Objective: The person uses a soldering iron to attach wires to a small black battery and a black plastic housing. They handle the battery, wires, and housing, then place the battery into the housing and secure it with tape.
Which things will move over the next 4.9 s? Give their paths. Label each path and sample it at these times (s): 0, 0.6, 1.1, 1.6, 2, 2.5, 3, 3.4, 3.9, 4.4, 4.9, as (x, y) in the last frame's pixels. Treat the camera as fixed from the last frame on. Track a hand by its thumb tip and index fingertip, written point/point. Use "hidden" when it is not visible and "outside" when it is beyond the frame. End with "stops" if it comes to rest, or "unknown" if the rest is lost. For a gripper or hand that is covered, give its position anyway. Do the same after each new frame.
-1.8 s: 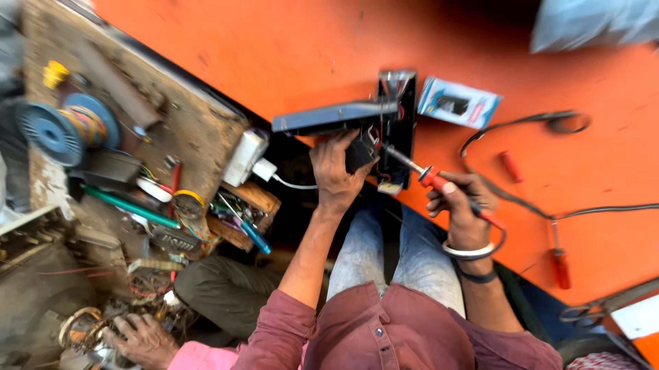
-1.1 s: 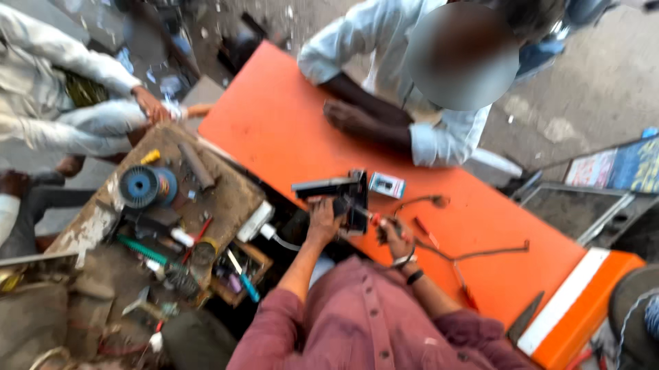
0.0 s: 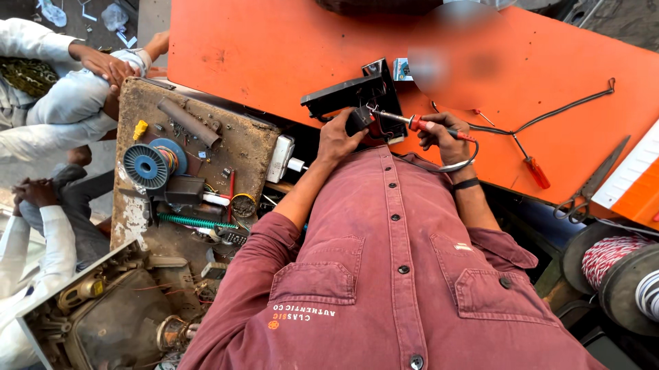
red-handled soldering iron: (418, 123) (393, 122) (390, 120) (392, 120) (397, 124) (395, 127) (397, 126) (399, 128) (398, 126) (409, 125) (397, 124)
black Kavery battery: (359, 119) (354, 124) (354, 124) (357, 122) (356, 119) (359, 119) (359, 119) (360, 118) (359, 117) (358, 118) (342, 124)
left hand: (365, 131)/(355, 109) (362, 133)/(349, 110) (363, 133)/(351, 109) (364, 132)/(351, 108) (365, 130)/(352, 107) (366, 132)/(354, 107) (366, 130)/(353, 106) (367, 130)/(354, 106) (367, 129)/(354, 105) (367, 128)/(354, 105) (350, 134)/(341, 118)
right hand: (429, 122)/(424, 121) (410, 126)/(406, 124) (410, 122)/(407, 121) (411, 120)/(407, 118) (413, 119)/(409, 118) (413, 120)/(409, 119) (415, 120)/(411, 119) (416, 122)/(412, 121) (416, 122)/(412, 123) (415, 119)/(410, 118) (419, 112)/(415, 112)

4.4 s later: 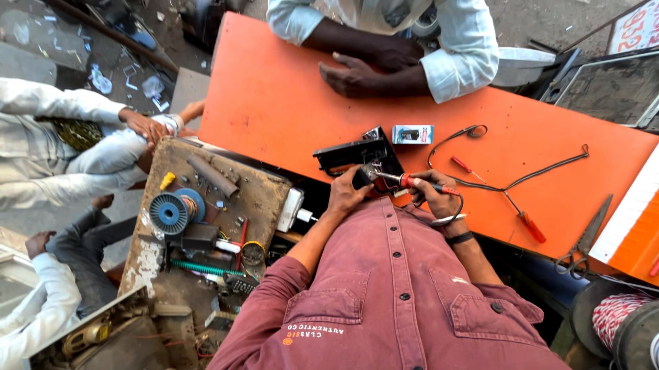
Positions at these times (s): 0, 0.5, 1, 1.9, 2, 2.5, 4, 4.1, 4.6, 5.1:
red-handled soldering iron: (408, 181) (409, 174) (401, 180) (375, 189) (334, 193) (221, 227) (235, 206) stops
black Kavery battery: (364, 177) (349, 182) (288, 164) (304, 115) (304, 115) (304, 115) (364, 169) (406, 228) (440, 211) (470, 277)
left hand: (372, 186)/(361, 165) (356, 190)/(349, 176) (291, 170)/(284, 161) (284, 154)/(268, 143) (284, 186)/(273, 179) (292, 291)/(286, 288) (357, 219)/(337, 166) (385, 295)/(384, 217) (411, 270)/(385, 200) (438, 332)/(400, 250)
right hand: (415, 179)/(410, 178) (419, 173)/(415, 173) (419, 176)/(414, 174) (392, 182)/(390, 178) (355, 187)/(353, 182) (229, 224)/(220, 220) (432, 197)/(433, 165) (436, 242)/(416, 178) (450, 264)/(448, 188) (478, 325)/(467, 234)

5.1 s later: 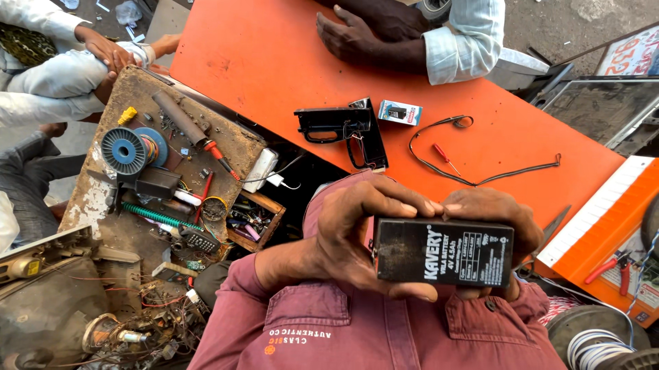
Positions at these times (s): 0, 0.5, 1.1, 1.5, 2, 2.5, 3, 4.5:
black Kavery battery: (443, 253) (462, 215) (462, 215) (460, 212) (455, 211) (410, 179) (439, 145) (369, 164)
left hand: (429, 301)/(408, 211) (427, 233)/(455, 160) (427, 217)/(452, 157) (426, 213)/(448, 156) (425, 218)/(450, 160) (368, 176)/(432, 82) (413, 135)/(459, 142) (349, 186)/(438, 181)
right hand: (464, 297)/(467, 206) (513, 226)/(456, 172) (498, 209)/(439, 196) (494, 210)/(434, 201) (498, 215)/(434, 205) (420, 224)/(462, 211) (465, 178)/(654, 207) (406, 230)/(475, 268)

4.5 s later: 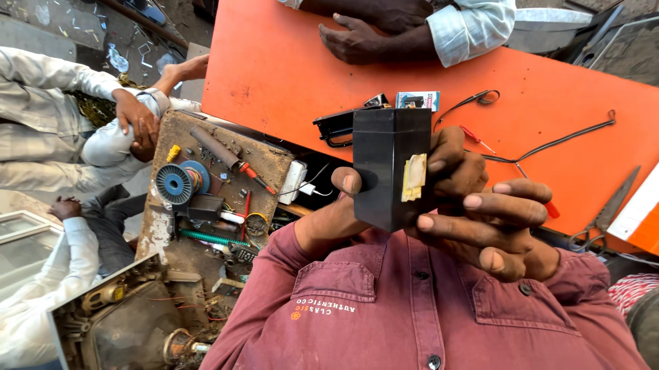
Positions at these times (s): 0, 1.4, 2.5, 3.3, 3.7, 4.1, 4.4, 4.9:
black Kavery battery: (392, 168) (528, 190) (573, 165) (562, 155) (559, 150) (573, 150) (476, 92) (307, 72)
left hand: (347, 187)/(429, 169) (491, 237)/(443, 186) (469, 205)/(468, 206) (470, 201)/(470, 200) (470, 200)/(471, 198) (465, 201)/(469, 197) (436, 150)/(411, 84) (313, 86)/(296, 79)
right hand: (421, 223)/(479, 248) (530, 147)/(477, 87) (539, 154)/(476, 127) (535, 131)/(467, 127) (537, 131)/(465, 110) (553, 148)/(463, 105) (431, 122)/(470, 62) (441, 107)/(457, 72)

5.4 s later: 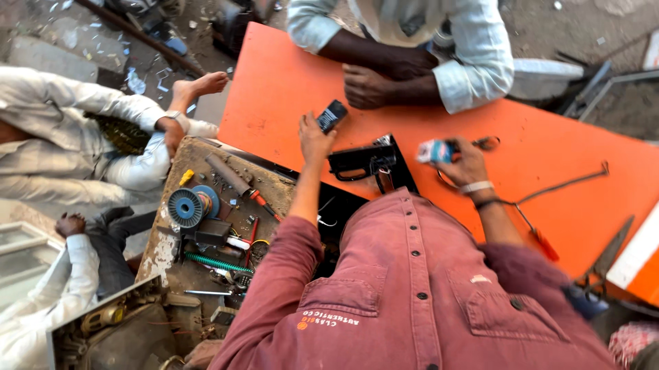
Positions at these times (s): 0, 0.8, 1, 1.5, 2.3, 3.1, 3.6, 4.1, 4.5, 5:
black Kavery battery: (331, 116) (309, 115) (309, 115) (313, 108) (327, 110) (332, 108) (316, 99) stops
blue and white battery box: (438, 152) (356, 234) (350, 232) (391, 217) (387, 183) (372, 169) (369, 195) (371, 185) (387, 206) (372, 224)
left hand: (334, 132)/(309, 111) (418, 222)/(413, 194) (416, 223)/(413, 192) (338, 114)/(331, 98) (336, 121)/(328, 96) (331, 126)/(346, 103) (382, 151)/(368, 111) (405, 199)/(417, 170) (417, 215)/(417, 189) (409, 218)/(406, 195)
right hand: (430, 162)/(446, 143) (421, 205)/(424, 183) (422, 193)/(423, 178) (445, 182)/(448, 171) (439, 190)/(451, 178) (434, 188)/(446, 175) (423, 190)/(432, 176) (429, 195)/(428, 163) (436, 182)/(427, 167) (423, 214)/(411, 183)

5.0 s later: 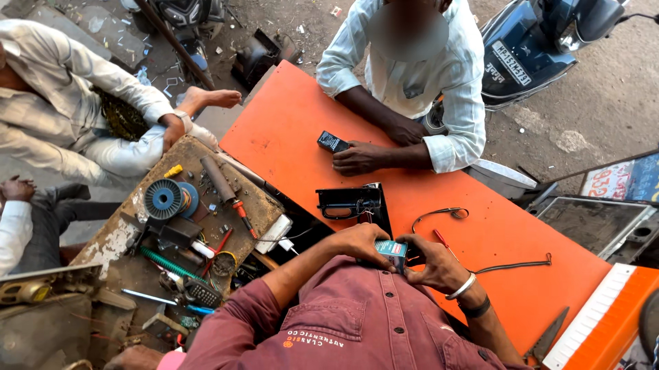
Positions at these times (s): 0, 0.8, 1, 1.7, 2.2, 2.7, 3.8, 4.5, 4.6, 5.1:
blue and white battery box: (392, 253) (393, 249) (397, 252) (397, 237) (390, 240) (408, 246) (437, 213) (435, 229) stops
left hand: (390, 274)/(388, 253) (400, 261)/(383, 255) (396, 263)/(384, 255) (392, 238)/(389, 238) (398, 224)/(397, 237) (414, 240)/(410, 243) (420, 210)/(428, 207) (426, 220)/(419, 225) (426, 218)/(417, 225) (427, 215)/(414, 219)
right hand: (403, 273)/(398, 243) (405, 263)/(399, 232) (418, 252)/(406, 236) (400, 249)/(400, 247) (403, 231)/(404, 229) (409, 254)/(419, 237) (438, 236)/(446, 214) (435, 245)/(444, 235) (434, 244)/(444, 236) (429, 241)/(438, 226)

